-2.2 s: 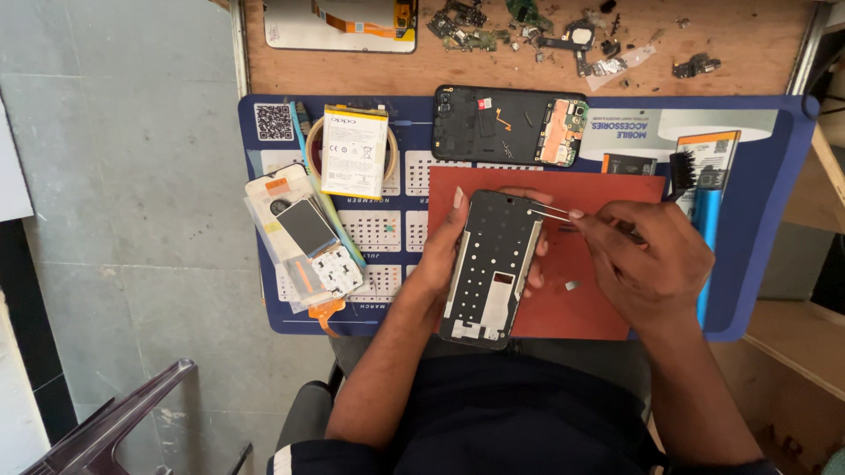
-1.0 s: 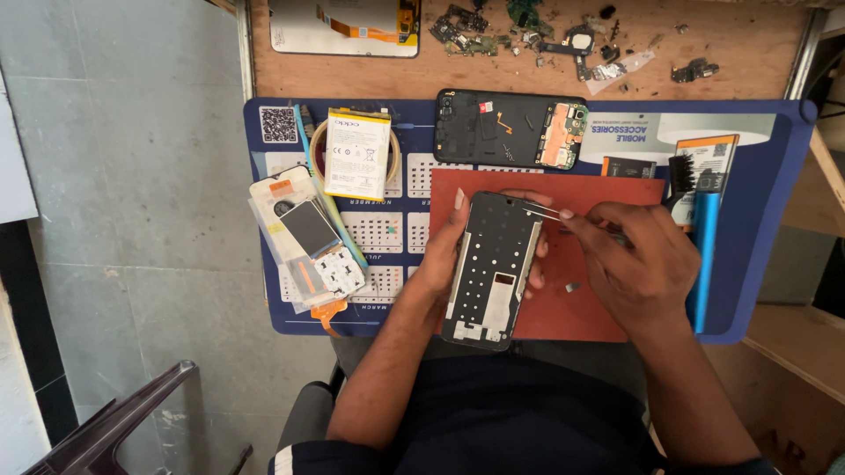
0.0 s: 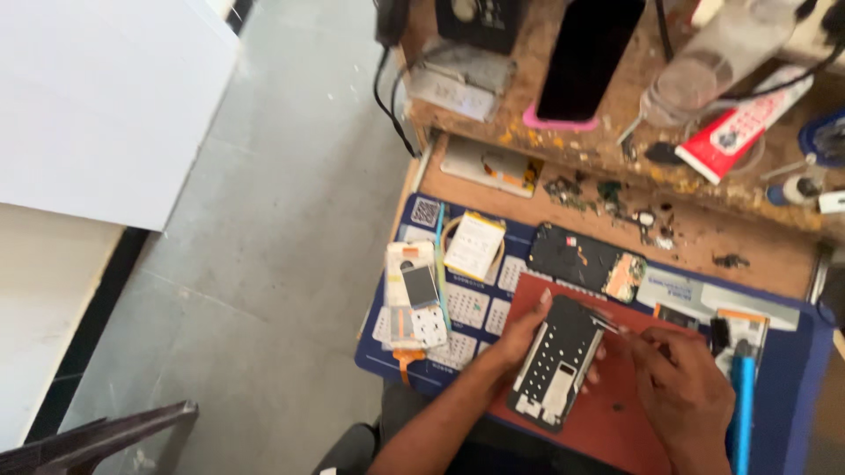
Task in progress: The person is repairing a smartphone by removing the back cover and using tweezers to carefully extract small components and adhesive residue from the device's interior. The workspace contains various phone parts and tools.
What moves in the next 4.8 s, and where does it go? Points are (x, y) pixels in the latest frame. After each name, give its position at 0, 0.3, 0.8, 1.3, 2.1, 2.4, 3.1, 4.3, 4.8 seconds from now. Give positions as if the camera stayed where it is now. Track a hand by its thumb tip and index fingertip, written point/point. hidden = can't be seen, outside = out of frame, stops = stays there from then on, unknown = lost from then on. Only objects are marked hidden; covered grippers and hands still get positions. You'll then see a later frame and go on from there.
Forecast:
pointed metal tweezers: (626, 335) (628, 336) (647, 356) (654, 369) (637, 347) (640, 346) (637, 343) (632, 351) (635, 343)
left hand: (546, 284)/(608, 319) (551, 284)/(612, 322) (542, 282)/(615, 304) (530, 291)/(599, 308) (541, 300)/(607, 317) stops
right hand: (639, 346)/(629, 337) (637, 351)/(623, 335) (641, 364)/(646, 338) (643, 370)/(654, 354) (633, 350)/(634, 335) (636, 353)/(640, 338) (637, 346)/(636, 336) (625, 354)/(627, 340) (632, 345)/(638, 330)

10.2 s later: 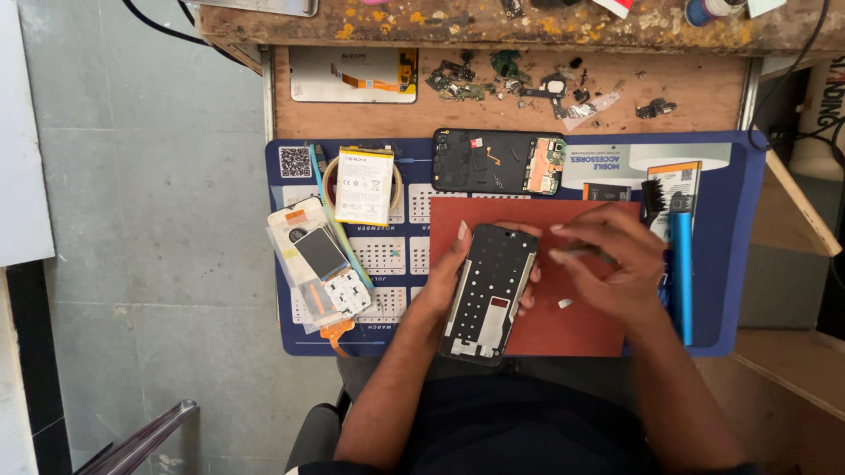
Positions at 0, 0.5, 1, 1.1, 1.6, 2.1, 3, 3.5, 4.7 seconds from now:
black perforated phone frame: (488, 293) (496, 296) (493, 297) (494, 298) (487, 289) (482, 286) (465, 277) (446, 271) (429, 277)
pointed metal tweezers: (576, 251) (534, 260) (549, 242) (552, 243) (670, 218) (648, 236) (589, 219) stops
left hand: (458, 221)/(533, 233) (469, 228)/(533, 235) (475, 226)/(539, 248) (473, 225)/(538, 250) (456, 214)/(528, 223) (451, 212)/(524, 216) (413, 216)/(490, 202) (389, 219)/(456, 192) (371, 228)/(429, 198)
right hand: (555, 249)/(557, 228) (544, 245)/(532, 235) (540, 243)/(537, 245) (541, 244)/(540, 247) (629, 225)/(630, 225) (622, 226)/(625, 213) (569, 235)/(569, 231) (579, 256)/(579, 248) (501, 249)/(500, 238)

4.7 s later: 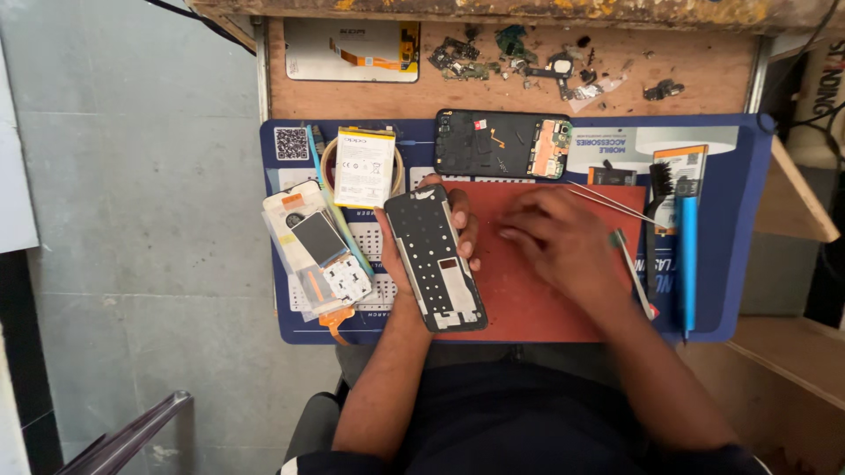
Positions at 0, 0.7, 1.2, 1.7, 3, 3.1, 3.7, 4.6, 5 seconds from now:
black perforated phone frame: (436, 259) (441, 260) (440, 258) (419, 260) (431, 265) (432, 264) (432, 259) (471, 252) (486, 261)
left hand: (375, 209)/(436, 178) (379, 211)/(447, 181) (377, 211)/(443, 181) (352, 222)/(417, 182) (366, 218)/(436, 184) (366, 219)/(437, 185) (366, 215)/(438, 181) (413, 248)/(462, 187) (479, 242)/(463, 201)
right hand: (508, 231)/(508, 220) (609, 145)/(616, 148) (622, 176)/(616, 167) (482, 320)/(480, 252) (557, 212)/(547, 209) (606, 160)/(610, 163) (569, 238)/(574, 225) (568, 297)/(573, 291) (570, 300)/(576, 296)

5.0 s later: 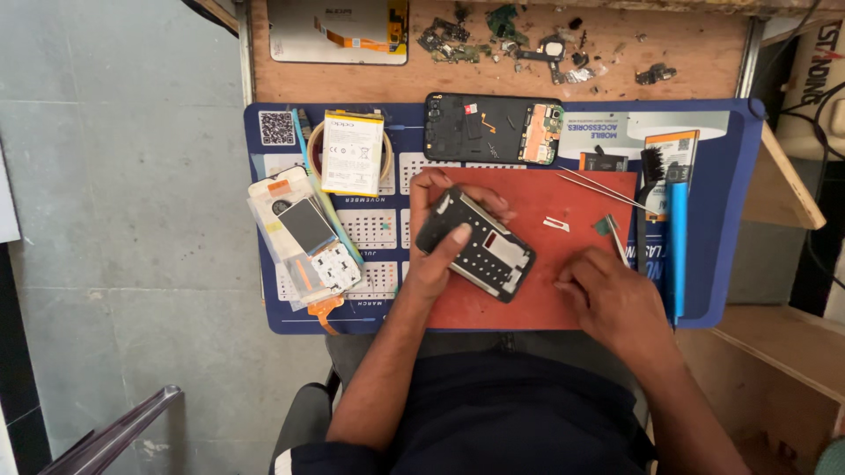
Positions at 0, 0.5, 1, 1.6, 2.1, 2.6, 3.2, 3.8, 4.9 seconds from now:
left hand: (468, 224)/(451, 183) (489, 226)/(481, 158) (482, 225)/(480, 159) (483, 227)/(482, 159) (480, 223)/(479, 160) (481, 221)/(485, 163) (478, 230)/(484, 166) (478, 232)/(485, 166) (472, 235)/(488, 168)
right hand: (560, 284)/(566, 280) (516, 204)/(511, 196) (480, 190)/(483, 184) (475, 192)/(482, 187) (471, 193)/(480, 192) (473, 196)/(482, 195) (474, 193)/(484, 191) (473, 190)/(484, 188) (472, 198)/(482, 193)

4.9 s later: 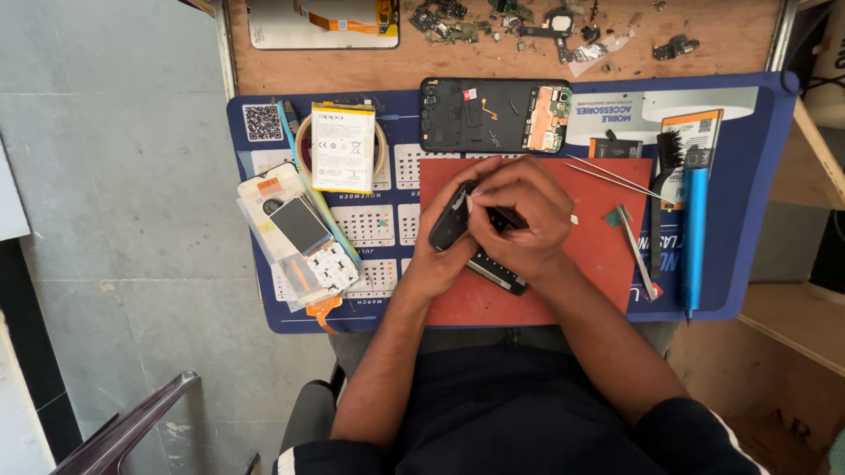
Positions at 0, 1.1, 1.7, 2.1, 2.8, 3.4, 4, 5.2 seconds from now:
right hand: (472, 197)/(482, 193) (468, 197)/(480, 198) (473, 192)/(483, 189) (471, 188)/(472, 181) (476, 188)/(477, 181) (481, 185)/(480, 173) (477, 186)/(479, 177) (471, 194)/(471, 187)

